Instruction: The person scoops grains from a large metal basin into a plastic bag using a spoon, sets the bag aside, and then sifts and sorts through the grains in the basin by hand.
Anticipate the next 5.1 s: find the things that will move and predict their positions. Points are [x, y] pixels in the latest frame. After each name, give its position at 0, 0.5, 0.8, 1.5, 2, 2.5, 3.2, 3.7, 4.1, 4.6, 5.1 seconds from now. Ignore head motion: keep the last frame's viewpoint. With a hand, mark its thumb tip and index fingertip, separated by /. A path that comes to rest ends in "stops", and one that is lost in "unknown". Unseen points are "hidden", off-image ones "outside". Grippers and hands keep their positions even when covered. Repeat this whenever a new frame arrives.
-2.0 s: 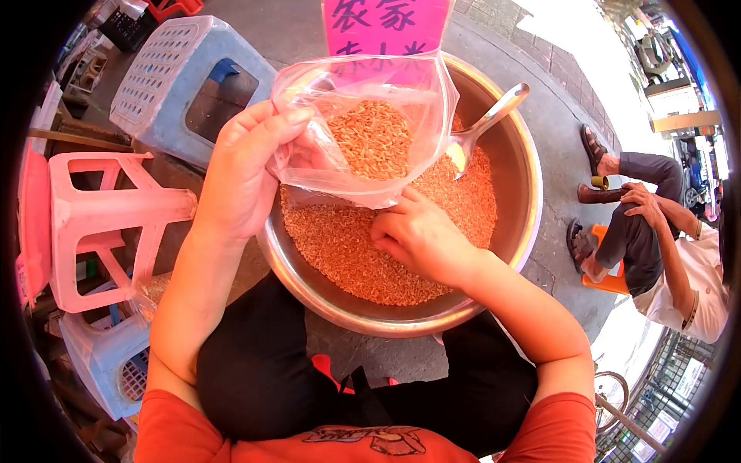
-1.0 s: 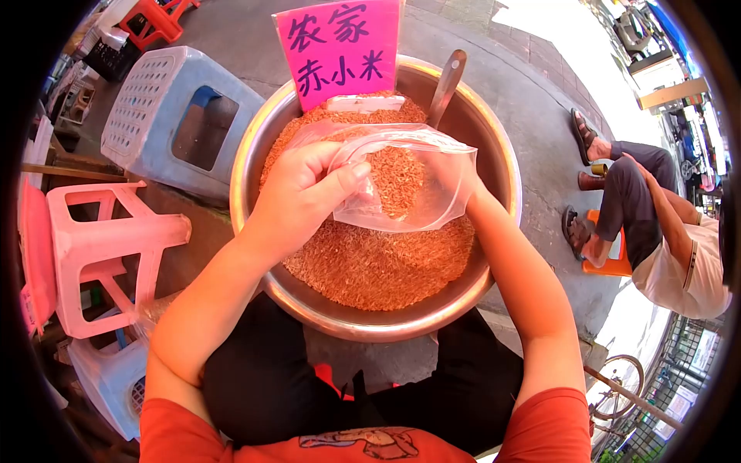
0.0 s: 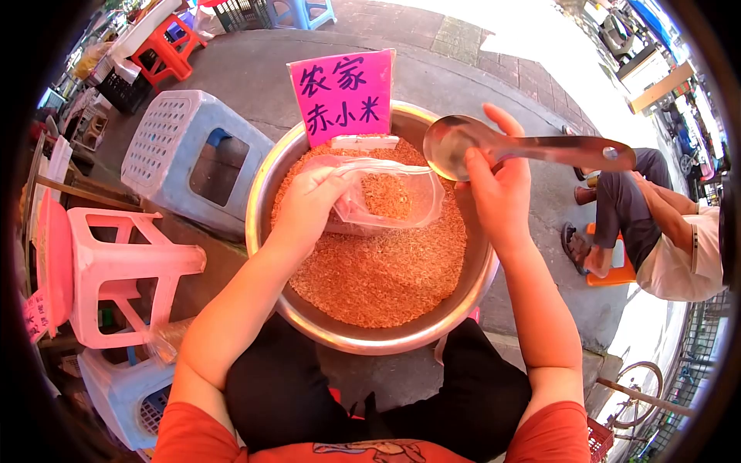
clear plastic bag of grains: [382, 194] [287, 157] [363, 194] [378, 196] [373, 196] [376, 195] [375, 195] [371, 193] [373, 194] [302, 175] [270, 205]
large metal spoon: [515, 148] [460, 170] [472, 184] [463, 178] [505, 169] [455, 184] [494, 183] [485, 165] [500, 168] [493, 181] [461, 184]
left hand: [346, 171]/[341, 201] [211, 138]/[226, 157] [344, 174]/[350, 198] [372, 193]/[365, 213] [373, 198]/[367, 213] [372, 198]/[365, 215] [373, 199]/[369, 212] [370, 197]/[365, 214] [368, 197]/[366, 214] [230, 163]/[250, 169] [218, 193]/[240, 214]
right hand: [472, 149]/[480, 115] [449, 164]/[452, 156] [457, 179]/[447, 183] [445, 190]/[455, 202] [470, 161]/[462, 154] [432, 201]/[430, 203] [463, 162]/[464, 155] [470, 160]/[463, 168] [478, 153]/[464, 150] [485, 169]/[473, 173] [447, 173]/[448, 177]

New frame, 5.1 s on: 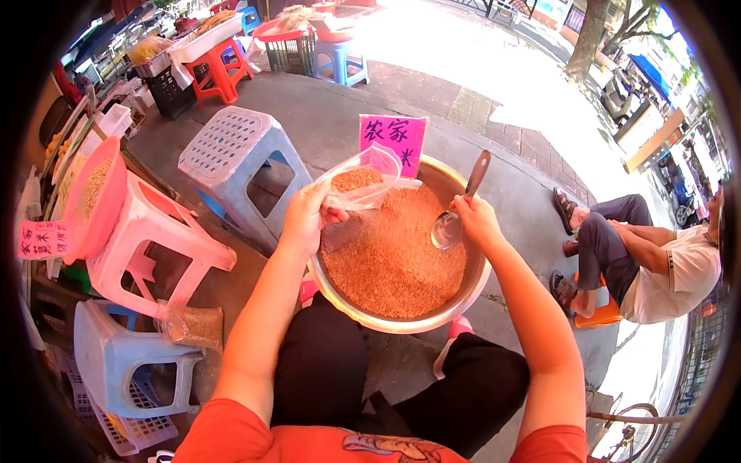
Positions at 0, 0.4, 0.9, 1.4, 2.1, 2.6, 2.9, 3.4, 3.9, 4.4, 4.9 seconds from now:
clear plastic bag of grains: [357, 192] [363, 179] [208, 260] [204, 282] [210, 281] stops
large metal spoon: [464, 201] [433, 246] [433, 242] [428, 236] [454, 219] [485, 207] [471, 213] [458, 197] stops
left hand: [325, 177]/[335, 194] [331, 160]/[344, 167] [167, 220]/[182, 233] [202, 277]/[208, 275] [327, 235]/[329, 227] [368, 219]/[361, 217] [397, 224]/[387, 204] [408, 207]/[408, 212] [356, 279]/[370, 228] [398, 236]/[395, 207] [386, 196]/[385, 199]
right hand: [456, 199]/[456, 205] [443, 225]/[445, 233] [445, 218]/[447, 226] [444, 217]/[445, 225] [469, 208]/[463, 209] [476, 202]/[478, 198] [455, 216]/[457, 218] [418, 217]/[412, 222] [423, 294]/[417, 245] [422, 230]/[418, 207] [412, 199]/[404, 205]

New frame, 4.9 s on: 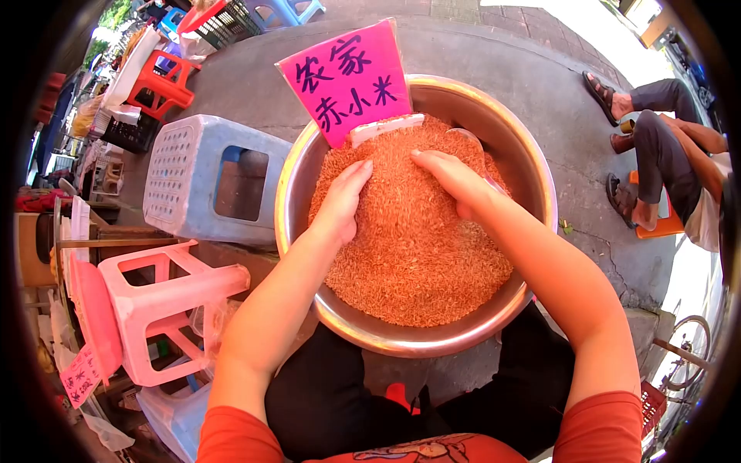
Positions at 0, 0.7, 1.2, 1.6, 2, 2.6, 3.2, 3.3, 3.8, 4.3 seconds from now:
large metal spoon: [479, 162] [479, 162] [479, 162] [479, 162] [491, 210] [499, 253] [487, 142] [468, 148] [467, 135] [475, 155]
left hand: [371, 163]/[376, 160] [349, 210]/[335, 200] [341, 201]/[340, 187] [336, 202]/[350, 197] [332, 184]/[325, 174] [352, 168]/[357, 162] [357, 162]/[335, 158] [356, 152]/[340, 152] [347, 181]/[355, 178] [342, 215]/[323, 190]
right hand: [411, 156]/[404, 163] [400, 348]/[408, 324] [404, 330]/[400, 299] [354, 312]/[369, 300] [475, 186]/[473, 169] [478, 216]/[482, 180] [503, 184]/[496, 158] [487, 187]/[479, 163] [504, 170]/[485, 139] [476, 231]/[481, 198]

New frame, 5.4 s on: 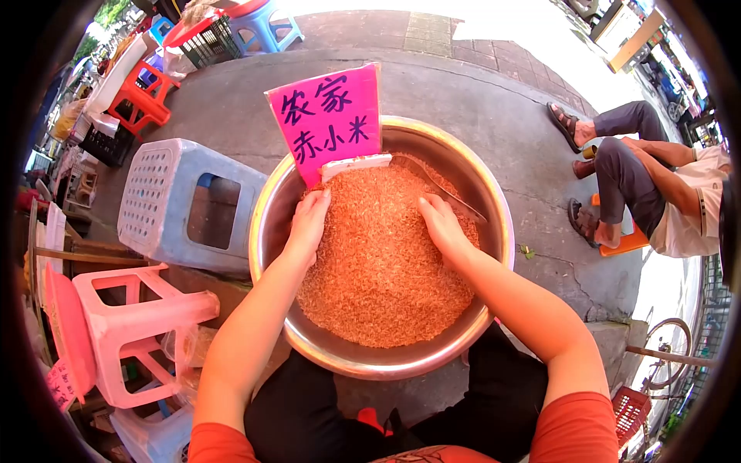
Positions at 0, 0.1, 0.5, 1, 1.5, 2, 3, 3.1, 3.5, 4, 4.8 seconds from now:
left hand: [324, 192]/[329, 198] [335, 191]/[343, 197] [305, 252]/[301, 234] [321, 246]/[331, 244] [287, 225]/[298, 220] [337, 214]/[350, 215] [302, 223]/[304, 210] [305, 224]/[305, 214] [333, 235]/[334, 225] [303, 234]/[306, 224] [338, 206]/[341, 201]
right hand: [421, 201]/[424, 196] [411, 186]/[400, 191] [444, 232]/[444, 219] [429, 241]/[416, 244] [450, 222]/[446, 218] [401, 217]/[391, 212] [411, 384]/[391, 354] [397, 383]/[388, 364] [371, 349]/[369, 328] [436, 322]/[449, 310] [414, 215]/[410, 217]

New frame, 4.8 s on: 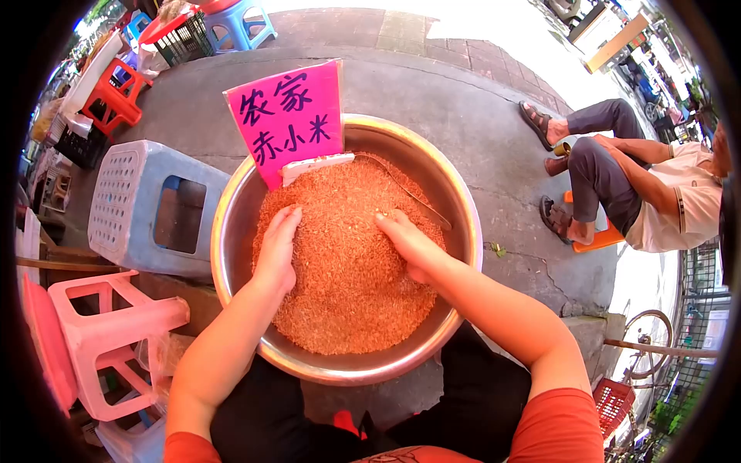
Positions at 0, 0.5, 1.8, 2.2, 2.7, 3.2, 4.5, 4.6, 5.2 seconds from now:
left hand: [298, 209]/[303, 203] [282, 205]/[284, 200] [292, 242]/[300, 233] [291, 243]/[300, 234] [292, 244]/[299, 234] [317, 318]/[289, 245] [293, 230]/[284, 221] [291, 229]/[289, 222] [265, 228]/[268, 222]
right hand: [377, 216]/[374, 217] [364, 192]/[371, 183] [359, 275]/[359, 266] [361, 264]/[365, 258] [470, 143]/[449, 159] [367, 283]/[371, 230] [299, 368]/[299, 343] [293, 353]/[293, 332] [396, 348]/[404, 337]

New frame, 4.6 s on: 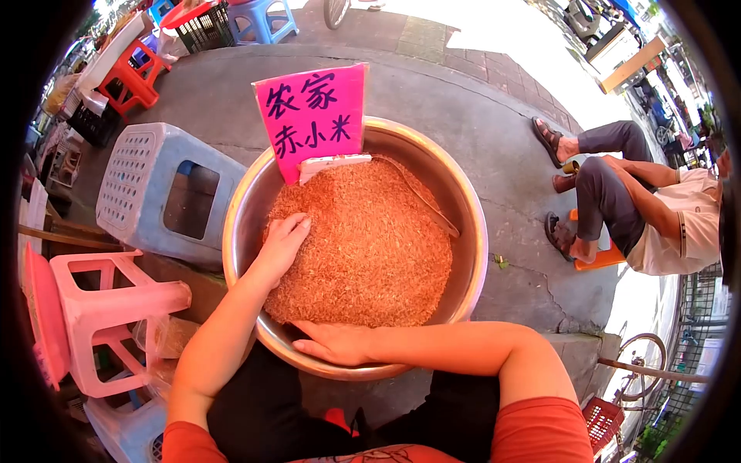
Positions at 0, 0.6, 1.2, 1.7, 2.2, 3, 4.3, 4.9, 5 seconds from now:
left hand: [305, 223]/[302, 217] [280, 219]/[282, 214] [290, 205]/[286, 195] [314, 231]/[307, 219] [312, 213]/[307, 200] [311, 214]/[313, 213] [318, 218]/[320, 220] [326, 229]/[327, 220] [333, 239]/[329, 223]
right hand: [297, 343]/[297, 324] [398, 346]/[406, 336] [398, 264]/[395, 245] [369, 255]/[377, 241] [341, 188]/[351, 182] [317, 216]/[330, 214] [331, 239]/[333, 227] [341, 242]/[340, 226] [345, 243]/[348, 231]

